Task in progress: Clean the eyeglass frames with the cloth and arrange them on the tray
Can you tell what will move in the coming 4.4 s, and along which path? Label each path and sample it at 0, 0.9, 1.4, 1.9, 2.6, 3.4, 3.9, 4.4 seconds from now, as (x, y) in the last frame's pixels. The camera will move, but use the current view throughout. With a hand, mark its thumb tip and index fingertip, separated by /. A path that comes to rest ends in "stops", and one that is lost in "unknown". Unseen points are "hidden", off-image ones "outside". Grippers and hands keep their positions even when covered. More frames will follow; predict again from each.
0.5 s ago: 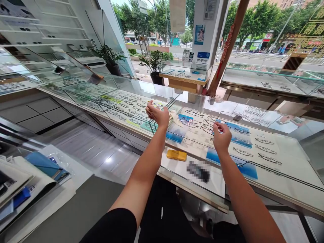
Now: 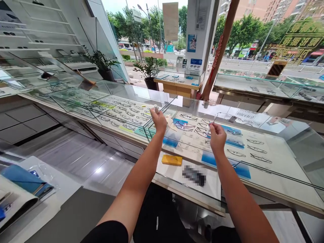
thin metal-framed eyeglasses: (207, 128) (198, 127) (201, 128) stops
small spray bottle: (156, 110) (192, 125) (194, 125) (196, 127) (156, 112) (153, 113) (155, 115) (155, 115)
beige cleaning cloth: (170, 122) (170, 122) (170, 122) (170, 122) (170, 122) (170, 122) (170, 120) (185, 107)
left hand: (162, 111)/(160, 109) (193, 121)/(191, 129) (196, 124)/(194, 131) (198, 126)/(195, 131) (158, 116)/(154, 112) (156, 115)/(149, 110) (170, 122)/(166, 122) (178, 111)/(176, 115)
right hand: (211, 126)/(209, 125) (199, 129)/(197, 132) (204, 126)/(201, 128) (208, 125)/(205, 126) stops

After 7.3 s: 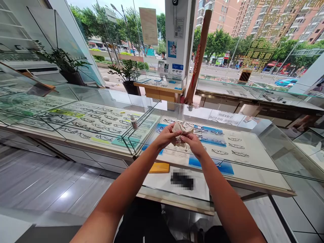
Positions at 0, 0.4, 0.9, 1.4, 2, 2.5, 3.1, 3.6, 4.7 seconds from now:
thin metal-framed eyeglasses: (182, 134) (181, 134) (182, 134) (185, 132) (190, 132) stops
beige cleaning cloth: (180, 132) (180, 133) (180, 132) (181, 133) (188, 142) (186, 143) stops
left hand: (182, 132)/(181, 129) (178, 125)/(180, 132) (178, 124)/(179, 131) (176, 122)/(180, 126) (188, 136)/(190, 139) (192, 137)/(191, 138) (187, 132)/(187, 136) (188, 132)/(189, 139) (187, 132)/(189, 135)
right hand: (180, 136)/(178, 139) (180, 136)/(178, 139) (179, 136)/(178, 141) (189, 130)/(185, 132) (193, 126)/(191, 129) (190, 128)/(188, 129) (191, 128)/(189, 129) (192, 127)/(190, 127) (188, 129)/(185, 130)

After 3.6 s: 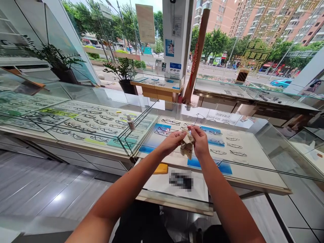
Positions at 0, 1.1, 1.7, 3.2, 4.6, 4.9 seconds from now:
beige cleaning cloth: (187, 144) (186, 145) (187, 144) (186, 146) (139, 126) (147, 132)
left hand: (187, 133)/(188, 140) (186, 133)/(188, 136) (188, 136)/(190, 137) (186, 136)/(188, 139) (149, 121)/(147, 116) (158, 123)/(152, 114)

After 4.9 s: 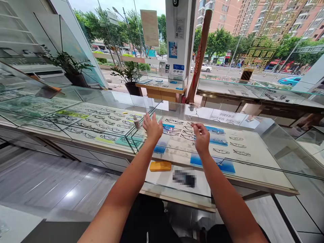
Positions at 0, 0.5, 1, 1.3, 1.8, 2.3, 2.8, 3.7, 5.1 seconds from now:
thin metal-framed eyeglasses: (191, 130) (186, 128) (183, 127) (184, 127) (184, 126) (185, 127) (194, 111) (198, 86) (201, 90)
left hand: (162, 122)/(156, 114) (188, 133)/(181, 119) (180, 125)/(172, 117) (179, 124)/(172, 118) (179, 124)/(173, 117) (179, 124)/(172, 117) (189, 113)/(178, 103) (192, 85)/(180, 74) (194, 92)/(181, 78)
right hand: (195, 126)/(192, 126) (192, 129)/(190, 130) (189, 129)/(199, 121) (189, 129)/(198, 123) (190, 128)/(197, 124) (191, 129)/(198, 124) (205, 118)/(213, 112) (211, 90)/(220, 85) (224, 90)/(227, 83)

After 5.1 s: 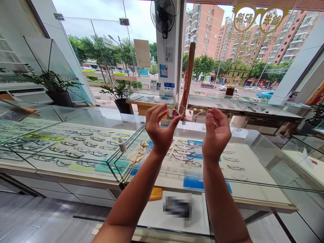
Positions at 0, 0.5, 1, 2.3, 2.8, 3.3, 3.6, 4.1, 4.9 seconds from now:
thin metal-framed eyeglasses: (188, 115) (181, 132) (178, 140) (181, 146) (182, 145) (179, 148) (167, 141) (166, 138) hidden
left hand: (181, 117)/(168, 105) (176, 138)/(165, 130) (173, 144)/(164, 136) (181, 150)/(178, 139) (180, 145)/(178, 146) (182, 146)/(181, 148) (171, 138)/(170, 141) (168, 139)/(165, 139) (166, 142)/(165, 140)
right hand: (208, 115)/(211, 108) (199, 134)/(197, 131) (194, 141)/(191, 138) (185, 148)/(185, 147) (187, 144)/(186, 145) (182, 149)/(180, 146) (184, 150)/(184, 150) (186, 151)/(185, 152) (184, 152)/(183, 158)

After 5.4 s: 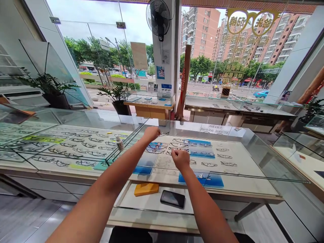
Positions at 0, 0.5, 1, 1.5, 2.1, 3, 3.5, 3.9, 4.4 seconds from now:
dark-framed eyeglasses: (155, 148) (168, 142) (171, 146) (169, 146) (166, 143) (170, 145) (160, 140) (158, 139) (162, 140)
left hand: (161, 135)/(160, 135) (167, 142)/(166, 144) (171, 147)/(170, 147) (166, 144)/(166, 146) (163, 143)/(162, 143) (169, 146)/(167, 147) (158, 140)/(158, 141) (156, 140)/(156, 140) (159, 140)/(159, 140)
right hand: (172, 150)/(174, 159) (175, 145)/(175, 148) (172, 146)/(172, 148) (174, 145)/(176, 147) (173, 146)/(171, 147) (175, 145)/(179, 136) (164, 152)/(166, 158) (164, 150)/(165, 152) (168, 147)/(168, 153)

